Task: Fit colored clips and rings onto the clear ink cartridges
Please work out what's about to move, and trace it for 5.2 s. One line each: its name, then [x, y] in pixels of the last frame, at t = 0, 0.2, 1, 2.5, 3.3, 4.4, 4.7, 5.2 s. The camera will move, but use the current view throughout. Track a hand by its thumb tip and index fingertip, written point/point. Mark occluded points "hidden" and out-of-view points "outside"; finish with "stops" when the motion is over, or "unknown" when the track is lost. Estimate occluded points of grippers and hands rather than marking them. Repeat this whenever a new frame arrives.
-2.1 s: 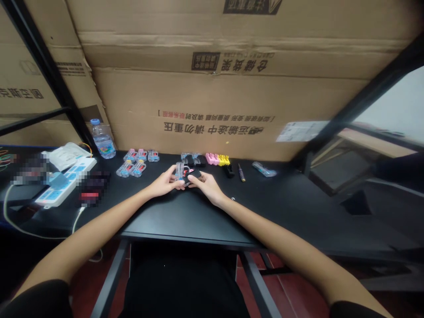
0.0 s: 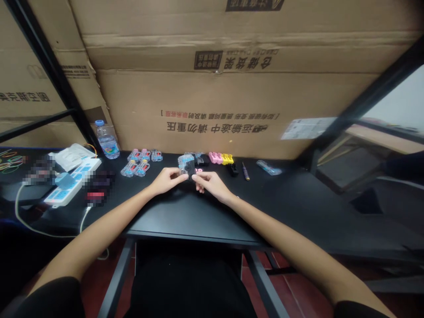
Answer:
clear cartridge with red and blue label: [185, 163] [178, 160] [174, 161] [177, 157] stops
black plastic clip: [190, 169] [183, 165] [180, 164] [181, 160] stops
clear cartridge with red and blue label: [156, 156] [156, 156] [156, 156] [166, 164] [167, 174] hidden hidden hidden
black plastic clip: [233, 170] [233, 170] [233, 170] [233, 166] [198, 184] [184, 174] stops
left hand: [188, 176]/[180, 183] [180, 166]/[175, 176] [177, 176]/[179, 168] [167, 170]/[169, 167] [165, 169]/[167, 164] [184, 184]/[184, 166] [181, 181]/[180, 163] [182, 183]/[184, 166]
right hand: [191, 177]/[194, 186] [188, 182]/[186, 179] [189, 182]/[187, 185] [229, 167]/[230, 170] [196, 178]/[199, 182] [195, 178]/[190, 175] [193, 185]/[188, 182] [196, 185]/[190, 185]

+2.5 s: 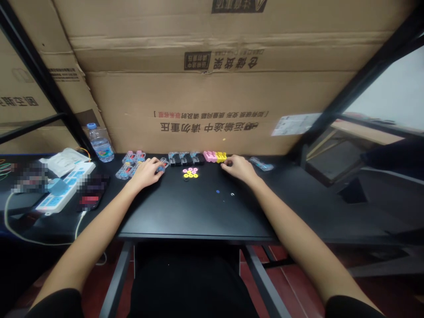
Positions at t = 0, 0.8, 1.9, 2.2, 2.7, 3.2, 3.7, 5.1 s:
clear cartridge with red and blue label: [161, 165] [162, 175] hidden hidden hidden [158, 170] stops
black plastic clip: [227, 164] [193, 184] [179, 174] [175, 172] [177, 175] [183, 182] [184, 183] [184, 175]
left hand: [162, 171]/[164, 167] [160, 170]/[163, 165] [180, 184]/[179, 166] [177, 181]/[175, 163] [177, 183]/[180, 166] [182, 190]/[189, 173] [183, 192]/[190, 174] [184, 180]/[184, 173]
right hand: [223, 165]/[225, 168] [191, 178]/[195, 181] [191, 178]/[186, 175] [189, 184]/[183, 182] [192, 184]/[186, 185] [188, 179]/[187, 179] [188, 180]/[188, 173] [189, 178]/[186, 171]

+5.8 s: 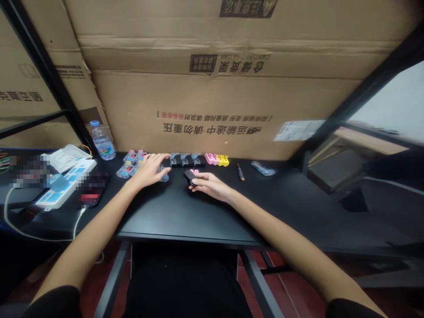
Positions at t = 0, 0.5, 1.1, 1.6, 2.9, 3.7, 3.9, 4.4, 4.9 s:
clear cartridge with red and blue label: [163, 174] [163, 177] [178, 179] [180, 178] [181, 178] [187, 185] [191, 184] [188, 168] [185, 168]
left hand: [170, 169]/[172, 157] [167, 189]/[170, 163] [181, 189]/[181, 171] [182, 186]/[182, 171] [183, 187]/[182, 171] [185, 181]/[190, 176] [182, 179]/[188, 165] [185, 177]/[183, 178] [184, 174]/[180, 178]
right hand: [191, 182]/[188, 179] [192, 182]/[189, 176] [189, 184]/[191, 176] [189, 183]/[193, 177] [187, 185]/[188, 178] [190, 178]/[187, 176] [193, 173]/[190, 168] [190, 179]/[191, 183] [196, 171]/[195, 176]

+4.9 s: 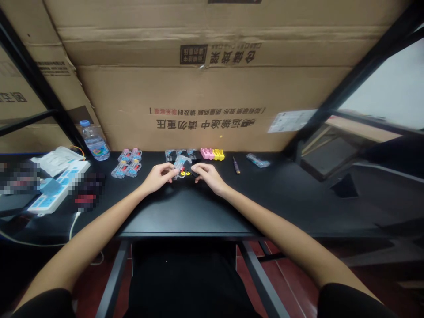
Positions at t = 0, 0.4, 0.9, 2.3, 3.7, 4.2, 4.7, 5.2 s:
clear cartridge with red and blue label: [180, 164] [182, 168] [181, 180] [179, 174] [153, 157] [158, 157] stops
black plastic clip: [187, 166] [187, 174] [185, 172] [185, 169] [157, 161] [162, 160] [162, 156] [162, 156]
left hand: [179, 170]/[176, 174] [183, 179]/[180, 181] [181, 174]/[180, 162] [178, 173]/[179, 158] [160, 161]/[161, 156] [163, 167]/[162, 164] [167, 171]/[166, 160] [167, 170]/[165, 157]
right hand: [191, 167]/[191, 172] [185, 178]/[189, 184] [189, 177]/[181, 170] [184, 175]/[184, 177] [185, 175]/[179, 172] [187, 173]/[182, 173] [197, 170]/[195, 162] [196, 170]/[193, 160]

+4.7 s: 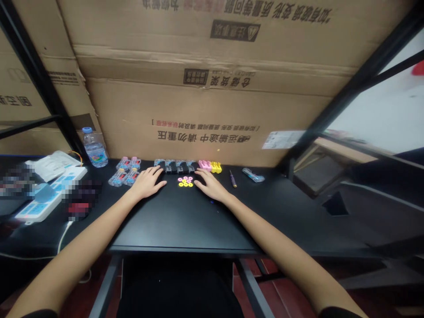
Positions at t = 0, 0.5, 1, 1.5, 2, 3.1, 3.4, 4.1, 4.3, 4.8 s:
yellow plastic clip: [219, 167] [219, 167] [219, 167] [219, 167] [223, 168] [215, 165] [198, 172] [177, 186] [173, 184] [174, 186]
clear cartridge with red and blue label: [131, 178] [131, 178] hidden hidden hidden [144, 182] stops
clear cartridge with red and blue label: [117, 178] [117, 178] [117, 178] [117, 178] [117, 178] [116, 178] [121, 180] [128, 179] stops
left hand: [166, 181]/[164, 169] [166, 180]/[164, 167] [154, 177]/[150, 165] [161, 180]/[155, 167] [165, 178]/[159, 164] [151, 170]/[140, 160] [156, 173]/[145, 163] [180, 196]/[183, 178] [177, 192]/[178, 174] [176, 193]/[179, 177]
right hand: [195, 182]/[193, 173] [194, 182]/[191, 172] [204, 174]/[202, 165] [220, 171]/[216, 166] [220, 171]/[221, 168] [217, 166]/[220, 162] [198, 176]/[199, 166] [187, 181]/[184, 178] [195, 180]/[194, 180] [190, 187]/[191, 186]

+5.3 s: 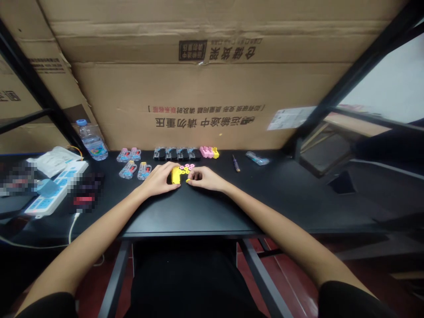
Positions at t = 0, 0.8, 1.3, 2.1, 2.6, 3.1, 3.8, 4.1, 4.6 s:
yellow plastic clip: [176, 176] [182, 177] [181, 177] [180, 171] [174, 167] [176, 172] [180, 176] stops
small yellow ring: [188, 181] [186, 172] [185, 172] hidden hidden hidden hidden hidden hidden
small yellow ring: [187, 171] hidden hidden hidden [187, 173] [189, 180] [183, 180] stops
left hand: [179, 184]/[182, 168] [185, 190]/[188, 169] [184, 187]/[185, 169] [182, 181]/[182, 161] [177, 177]/[174, 160] [179, 181]/[177, 164] [181, 185]/[183, 168] [182, 186]/[183, 169] [182, 187]/[187, 169]
right hand: [186, 182]/[189, 181] [184, 177]/[188, 169] [186, 172]/[186, 169] [183, 174]/[181, 173] [189, 177]/[184, 176] [187, 180]/[188, 180] [183, 180]/[183, 178] [183, 180]/[184, 177] [183, 181]/[186, 171]

